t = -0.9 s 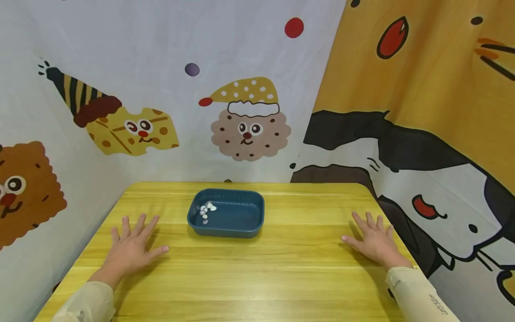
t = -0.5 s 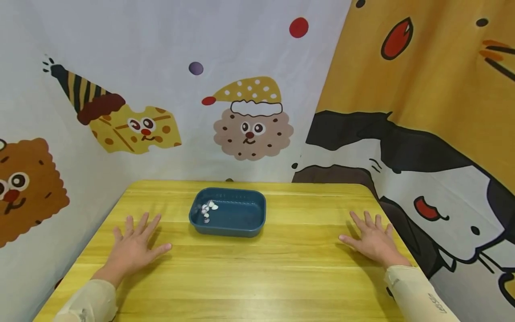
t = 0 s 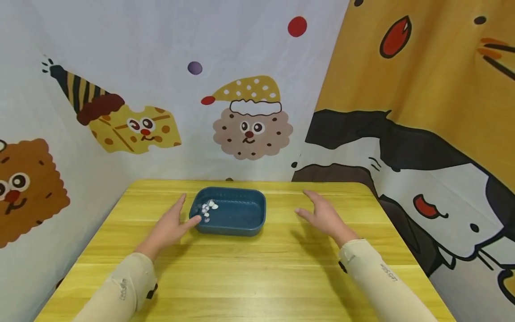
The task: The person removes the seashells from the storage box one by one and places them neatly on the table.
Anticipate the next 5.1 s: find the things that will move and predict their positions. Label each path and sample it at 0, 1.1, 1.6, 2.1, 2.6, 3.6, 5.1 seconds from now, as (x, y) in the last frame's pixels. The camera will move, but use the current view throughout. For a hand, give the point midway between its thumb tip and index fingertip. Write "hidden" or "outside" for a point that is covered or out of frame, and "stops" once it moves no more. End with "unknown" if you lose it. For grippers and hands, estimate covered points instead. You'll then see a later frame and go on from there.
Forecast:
small purple-white seashell: (207, 219) (207, 219) (229, 211) (249, 204) (269, 197) (276, 228) (277, 229)
left hand: (192, 205) (208, 212) stops
right hand: (301, 200) (230, 210) (208, 222) (211, 222) (269, 200) (276, 230) (215, 216)

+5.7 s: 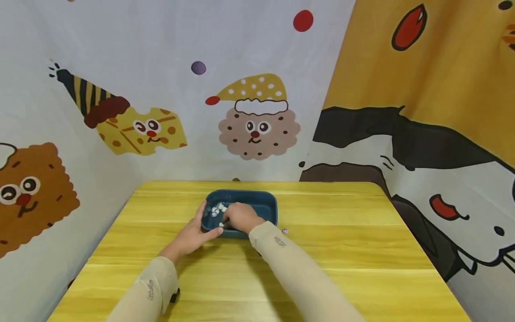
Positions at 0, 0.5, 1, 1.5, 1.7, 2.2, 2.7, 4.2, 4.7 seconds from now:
small cream seashell: (221, 224) hidden hidden hidden hidden (243, 216) (245, 222) (243, 220) (248, 211)
right hand: (223, 227) (217, 231) (228, 227) (236, 218) (238, 220) (242, 216) (243, 219) (242, 220) (248, 209)

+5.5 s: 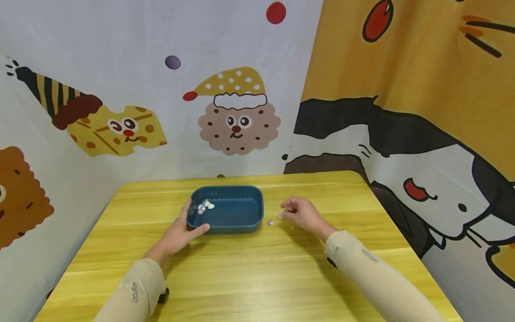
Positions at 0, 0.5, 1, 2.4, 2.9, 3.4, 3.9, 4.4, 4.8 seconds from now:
right hand: (282, 212) (282, 220) (282, 221) (278, 208) (247, 203) (220, 206) (217, 209) (206, 215) (206, 219)

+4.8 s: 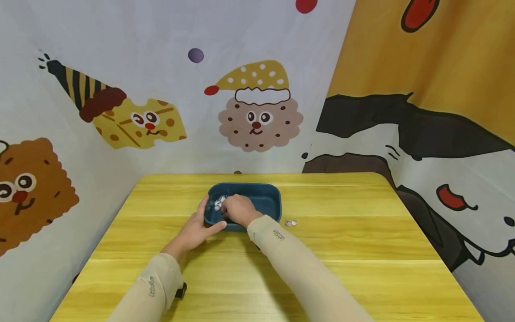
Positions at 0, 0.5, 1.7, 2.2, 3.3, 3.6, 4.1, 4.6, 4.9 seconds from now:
right hand: (223, 216) (224, 219) (231, 221) (231, 215) (232, 214) (234, 214) (233, 213) (235, 210) (239, 210)

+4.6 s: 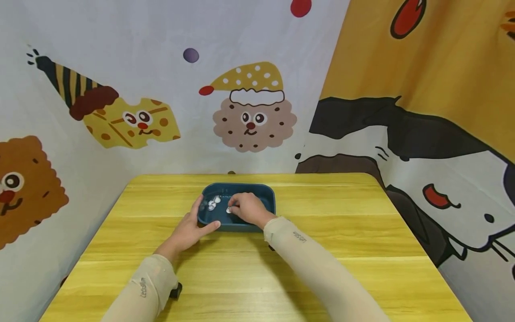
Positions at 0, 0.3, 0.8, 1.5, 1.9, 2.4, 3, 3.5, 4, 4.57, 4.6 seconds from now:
small white seashell: (229, 210) (233, 210) (261, 209) (284, 220) (292, 222) stops
right hand: (229, 209) (234, 210) (263, 208) (286, 218) (293, 220) (297, 223) (297, 223) (299, 219) (289, 196) (233, 201) (232, 201)

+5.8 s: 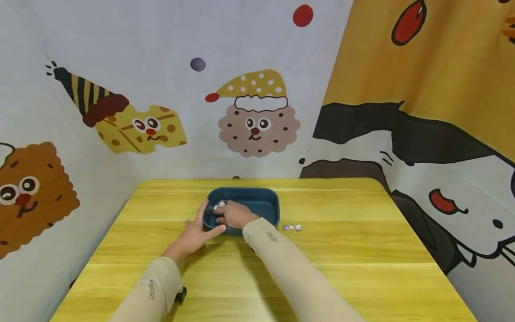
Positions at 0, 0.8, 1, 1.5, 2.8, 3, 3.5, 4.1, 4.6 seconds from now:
small grayish seashell: hidden hidden (233, 213) (303, 207) (307, 225) (306, 226) hidden hidden hidden
right hand: (215, 217) (231, 217) (233, 213) (303, 208) (307, 226) (308, 224) (301, 223) stops

